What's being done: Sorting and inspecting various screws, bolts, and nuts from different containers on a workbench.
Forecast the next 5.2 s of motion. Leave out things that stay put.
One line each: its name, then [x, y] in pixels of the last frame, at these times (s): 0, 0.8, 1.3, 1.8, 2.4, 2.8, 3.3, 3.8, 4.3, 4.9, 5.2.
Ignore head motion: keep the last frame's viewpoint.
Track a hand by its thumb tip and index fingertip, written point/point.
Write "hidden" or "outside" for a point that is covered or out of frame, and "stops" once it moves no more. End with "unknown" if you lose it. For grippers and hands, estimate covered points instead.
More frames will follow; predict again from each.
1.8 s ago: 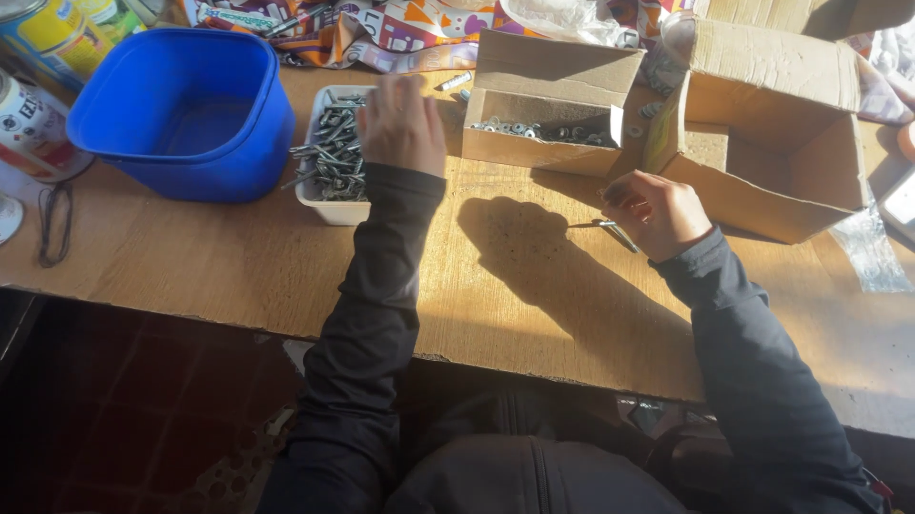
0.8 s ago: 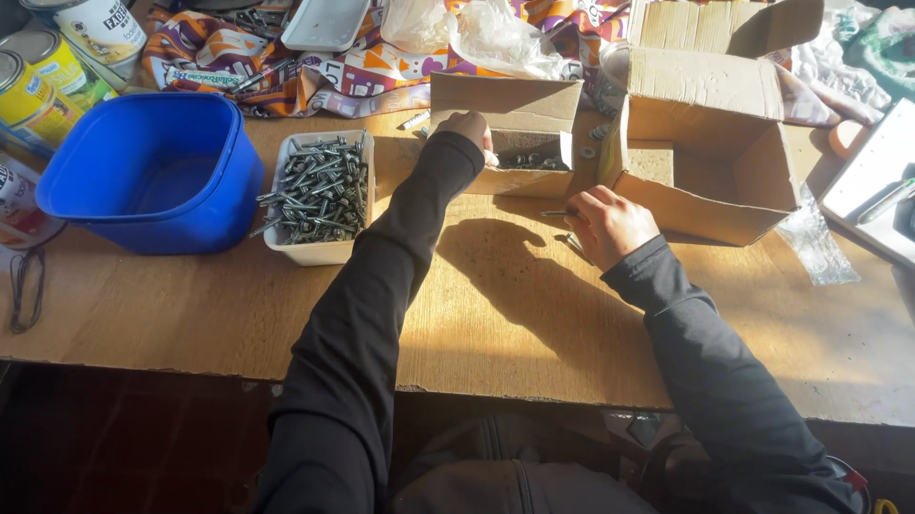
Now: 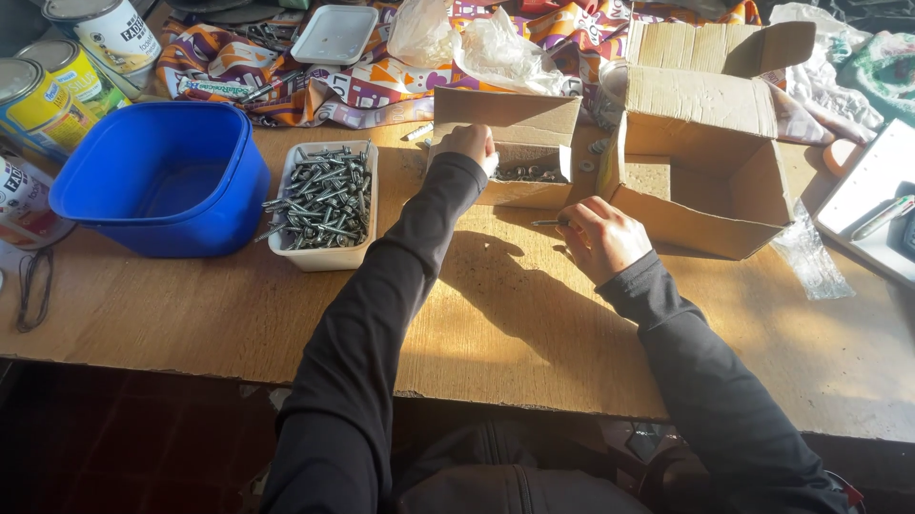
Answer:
left hand: [485, 154]/[487, 158] [522, 204]/[524, 195] [531, 211]/[529, 201] [524, 199]/[530, 207] [521, 198]/[524, 199] [526, 205]/[531, 201] [523, 200]/[527, 194] [527, 203]/[531, 197] [536, 220]/[536, 203] [540, 221]/[537, 207] [535, 216]/[532, 204]
right hand: [565, 229]/[562, 219] [563, 223]/[564, 214] [562, 223]/[564, 218] [564, 224]/[562, 223] [559, 227]/[559, 216] [565, 226]/[568, 227] [559, 224]/[565, 210] [561, 220]/[554, 250] [567, 215]/[568, 209] [571, 213]/[564, 237] [562, 220]/[564, 213]

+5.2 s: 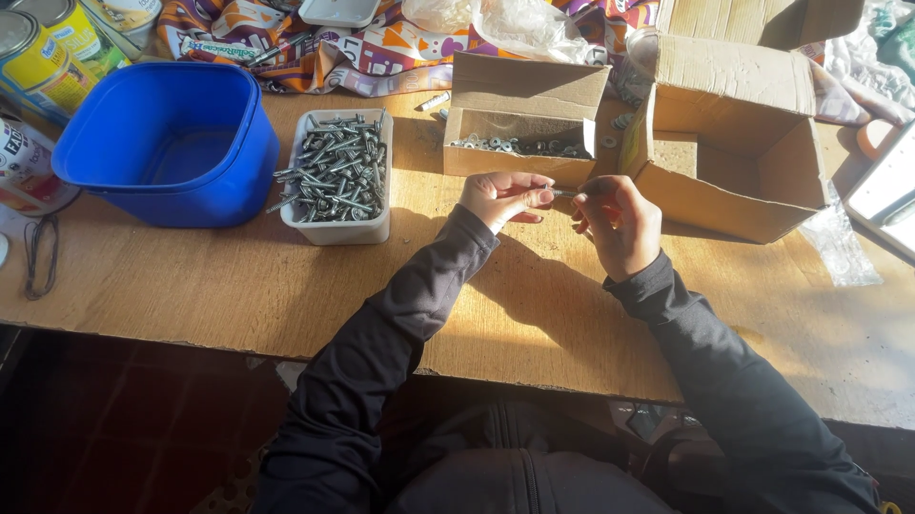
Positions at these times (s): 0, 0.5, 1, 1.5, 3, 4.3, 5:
right hand: [580, 197]/[581, 190] [576, 200]/[583, 183] [579, 197]/[577, 203] [581, 197]/[580, 216] [588, 194]/[578, 223] [583, 197]/[576, 213] [586, 195]/[575, 215]

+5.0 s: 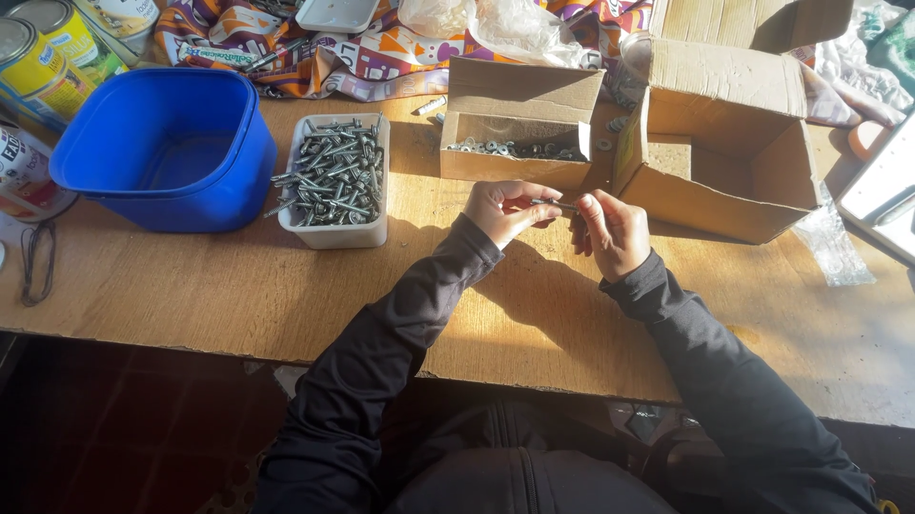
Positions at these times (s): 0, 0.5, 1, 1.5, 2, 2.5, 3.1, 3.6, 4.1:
right hand: [582, 198]/[571, 218] [575, 202]/[569, 216] [568, 205]/[566, 211] [579, 198]/[566, 225] [566, 209]/[565, 206] [577, 198]/[570, 230] [567, 211]/[565, 213] stops

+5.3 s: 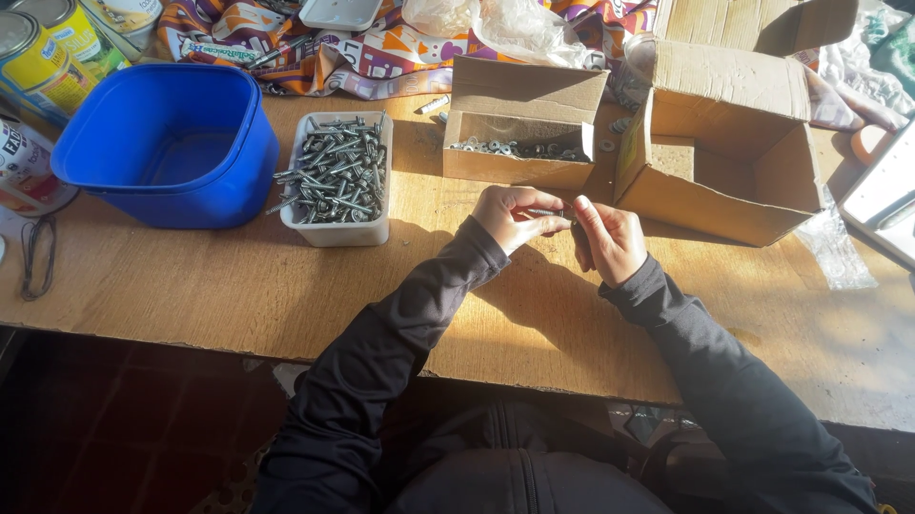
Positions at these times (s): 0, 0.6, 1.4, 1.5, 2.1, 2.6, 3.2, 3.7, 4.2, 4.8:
silver bolt: [549, 213] [545, 208] [561, 198] [558, 204] [560, 207] [559, 203] [563, 212] [560, 209] [564, 217] [557, 207]
left hand: [567, 220]/[566, 200] [565, 219]/[564, 198] [550, 192]/[552, 213] [548, 197]/[553, 217] [556, 193]/[556, 218] [546, 185]/[540, 223] stops
right hand: [576, 202]/[571, 243] [572, 204]/[567, 242] [580, 196]/[565, 228] [572, 199]/[558, 227] [564, 210]/[559, 211] [562, 213]/[566, 201] [560, 218]/[569, 203] [562, 216]/[562, 211] [559, 219]/[567, 206] [568, 207]/[561, 213]

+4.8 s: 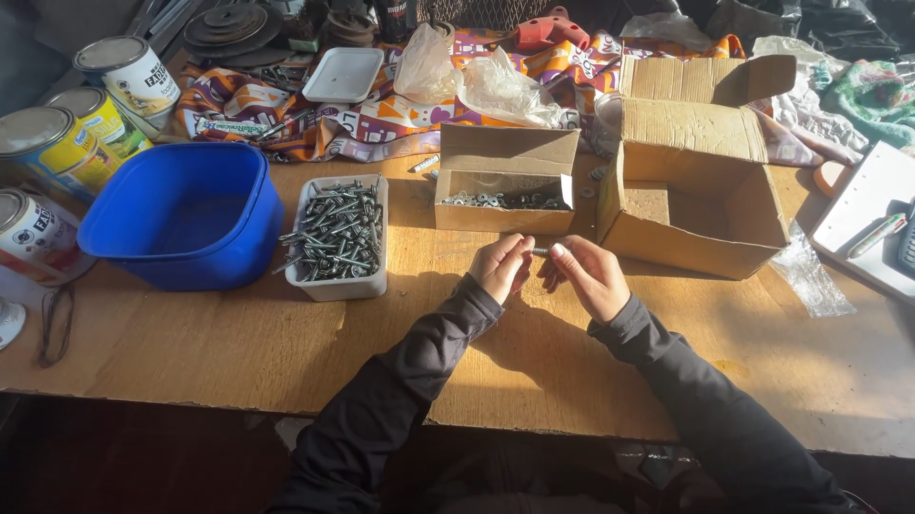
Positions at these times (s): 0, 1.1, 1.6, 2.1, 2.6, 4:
left hand: [530, 237]/[527, 271] [530, 238]/[531, 270] [532, 240]/[530, 272] [530, 239]/[530, 271] [526, 235]/[526, 266] [467, 203]/[467, 220]
right hand: [550, 251]/[544, 256] [547, 256]/[550, 245] [554, 245]/[548, 260] [548, 256]/[550, 244] [552, 251]/[549, 257] [552, 260]/[559, 240]

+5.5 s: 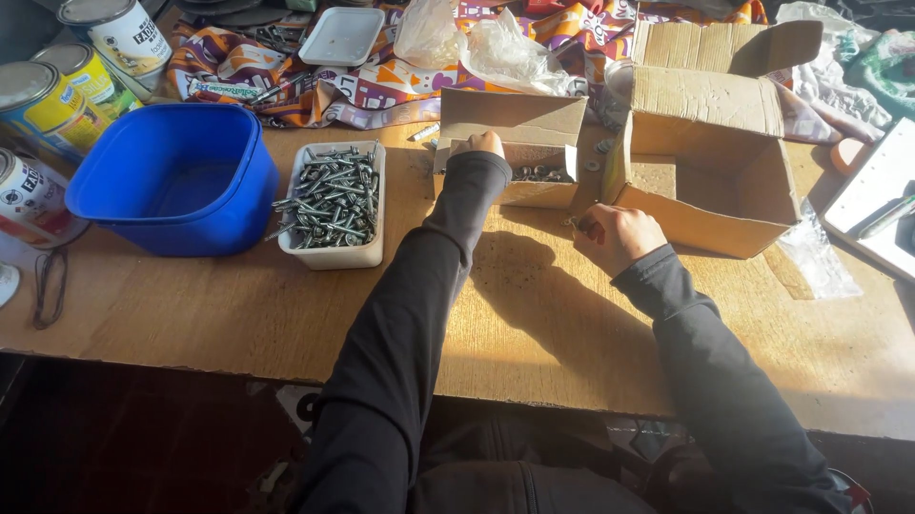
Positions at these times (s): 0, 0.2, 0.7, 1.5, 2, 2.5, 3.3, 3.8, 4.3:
silver bolt: [580, 223] [584, 209] [591, 203] [571, 206] [574, 209] stops
small metal nut: hidden hidden hidden [530, 189] [551, 208] stops
left hand: [494, 164]/[493, 157] [489, 164]/[491, 159] [493, 173]/[494, 164] [526, 191]/[526, 175] [545, 210]/[553, 197] [553, 212]/[552, 203] [551, 213]/[552, 198] [554, 216]/[553, 198] [556, 219]/[555, 203]
right hand: [576, 238]/[587, 230] [580, 223]/[589, 217] [581, 216]/[591, 209] [576, 215]/[585, 198] [580, 217]/[594, 208] [580, 218]/[593, 209] [576, 213]/[575, 215] [583, 208]/[581, 206] [584, 203]/[578, 231]

